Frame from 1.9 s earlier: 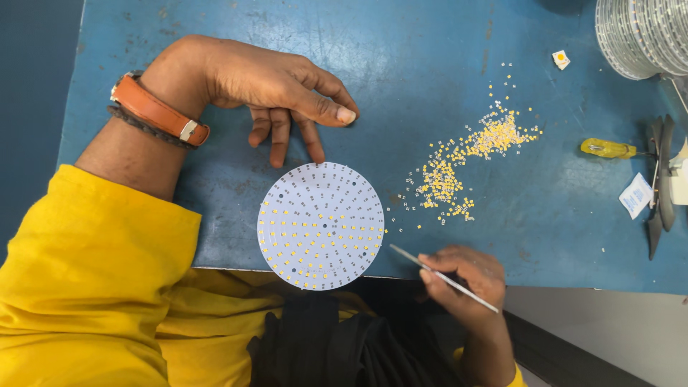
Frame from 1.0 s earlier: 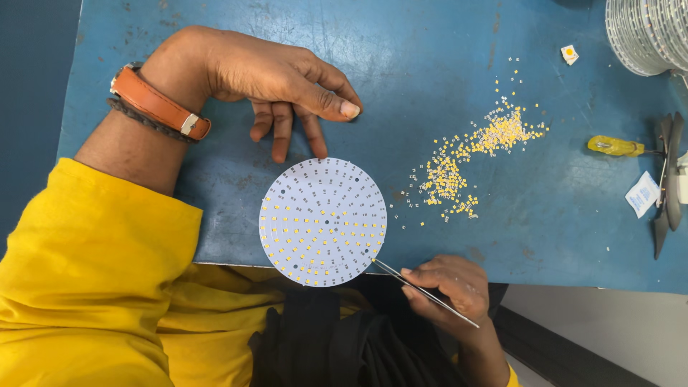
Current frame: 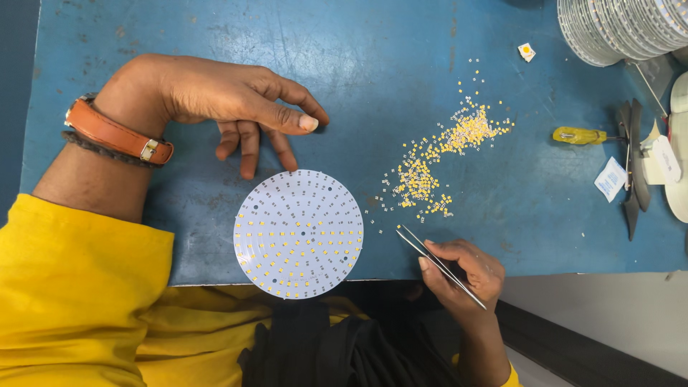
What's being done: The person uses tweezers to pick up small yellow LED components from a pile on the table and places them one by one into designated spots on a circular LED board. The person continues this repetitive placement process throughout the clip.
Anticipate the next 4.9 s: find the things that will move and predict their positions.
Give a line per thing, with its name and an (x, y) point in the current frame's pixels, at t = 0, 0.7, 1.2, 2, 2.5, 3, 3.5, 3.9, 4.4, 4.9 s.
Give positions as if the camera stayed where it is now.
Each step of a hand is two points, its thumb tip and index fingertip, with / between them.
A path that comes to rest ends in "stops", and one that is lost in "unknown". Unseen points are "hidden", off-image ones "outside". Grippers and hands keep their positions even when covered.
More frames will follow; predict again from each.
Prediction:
metal tweezers: (442, 268) (436, 275) (395, 297) (451, 253) (444, 264) (438, 254) (437, 253) (433, 251) (435, 251) (444, 252)
small yellow LED chip: (399, 227) (390, 235) (339, 263) hidden hidden hidden hidden hidden hidden hidden
right hand: (422, 256)/(431, 245) (416, 263)/(423, 254) (372, 291)/(377, 275) (431, 236)/(435, 229) (421, 250)/(429, 240) (419, 241)/(426, 231) (417, 242)/(426, 230) (416, 242)/(422, 229) (417, 240)/(424, 227) (426, 238)/(432, 227)

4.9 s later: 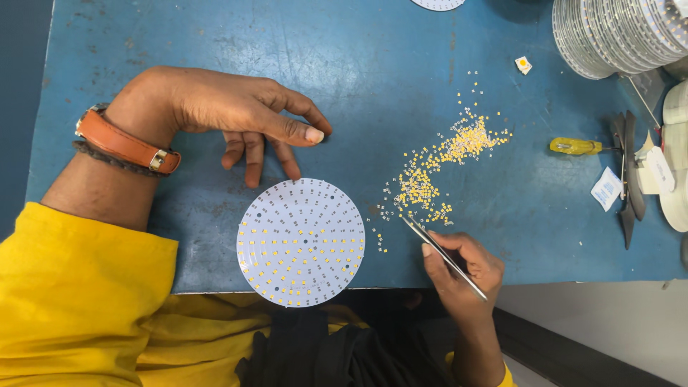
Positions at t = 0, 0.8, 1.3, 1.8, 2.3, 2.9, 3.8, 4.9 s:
metal tweezers: (445, 258) (394, 312) (373, 313) (454, 269) (445, 269) (446, 272) (350, 317) (449, 252)
left hand: (322, 142)/(320, 129) (313, 139)/(317, 128) (312, 139)/(312, 124) (318, 140)/(323, 130) (317, 142)/(321, 130) (316, 142)/(321, 130) (312, 137)/(314, 125) (272, 146)/(291, 133)
right hand: (427, 244)/(433, 233) (370, 291)/(379, 285) (351, 296)/(361, 288) (437, 251)/(444, 246) (428, 254)/(437, 246) (427, 264)/(434, 250) (334, 297)/(345, 291) (433, 237)/(441, 230)

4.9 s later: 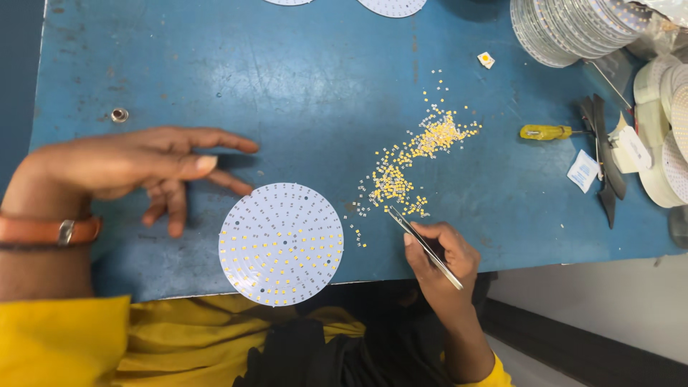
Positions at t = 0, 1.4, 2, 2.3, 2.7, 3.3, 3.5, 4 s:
metal tweezers: (426, 248) (412, 252) (443, 250) (421, 273) (369, 301) (397, 284) (402, 278) (404, 280)
round white LED board: (282, 244) (288, 262) (281, 254) stops
left hand: (227, 162)/(258, 148) (167, 313)/(192, 240) (143, 289)/(154, 223) (179, 220)/(152, 183) (219, 223)/(190, 195) (227, 227)/(205, 206) stops
right hand: (409, 235)/(416, 228) (394, 240)/(403, 230) (454, 251)/(441, 260) (411, 266)/(410, 260) (344, 293)/(351, 282) (377, 272)/(386, 264) (383, 268)/(393, 259) (384, 271)/(392, 261)

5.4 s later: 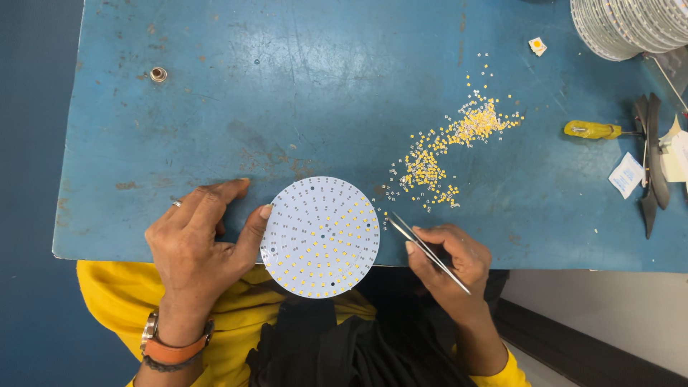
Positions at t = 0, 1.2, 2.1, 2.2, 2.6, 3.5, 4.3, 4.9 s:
metal tweezers: (430, 254) (415, 262) (449, 249) (431, 266) (420, 266) (467, 246) (492, 236) (430, 265)
small yellow LED chip: hidden hidden (395, 227) (375, 252) (364, 251) hidden hidden hidden
right hand: (409, 243)/(418, 229) (394, 265)/(390, 250) (428, 248)/(430, 236) (410, 268)/(410, 256) (399, 269)/(398, 255) (446, 237)/(454, 226) (508, 234)/(499, 246) (411, 266)/(412, 253)

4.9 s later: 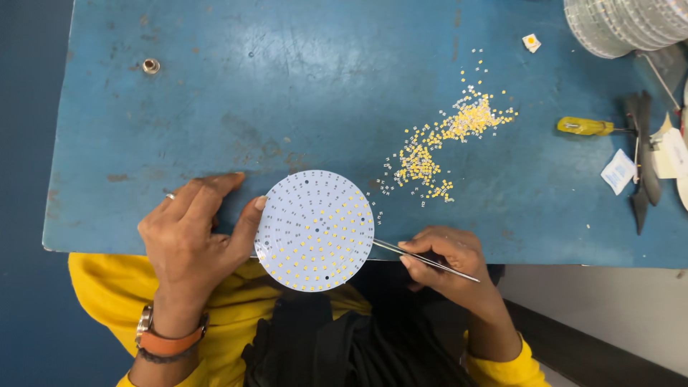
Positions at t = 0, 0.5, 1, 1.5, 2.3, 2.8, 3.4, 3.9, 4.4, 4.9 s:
metal tweezers: (426, 260) (423, 253) (459, 243) (452, 260) (454, 258) (451, 258) (452, 259) (418, 246) (463, 249) (469, 242)
small yellow LED chip: hidden hidden (397, 228) (397, 228) (403, 227) (403, 227) (401, 232) (360, 240) hidden hidden
right hand: (407, 261)/(407, 248) (400, 257)/(400, 241) (436, 239)/(440, 227) (431, 254)/(439, 241) (434, 251)/(439, 243) (431, 251)/(437, 240) (431, 255)/(435, 242) (397, 255)/(394, 240) (441, 248)/(441, 229) (446, 231)/(451, 223)

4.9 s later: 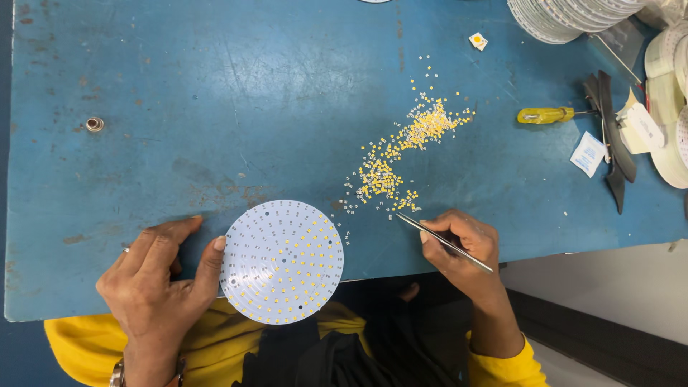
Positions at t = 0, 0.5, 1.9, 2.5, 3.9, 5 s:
metal tweezers: (445, 242) (439, 240) (464, 234) (450, 249) (380, 297) (405, 253)
right hand: (422, 234)/(426, 225) (418, 233)/(423, 221) (446, 218)/(455, 212) (428, 238)/(437, 228) (354, 291)/(362, 278) (384, 247)/(391, 232)

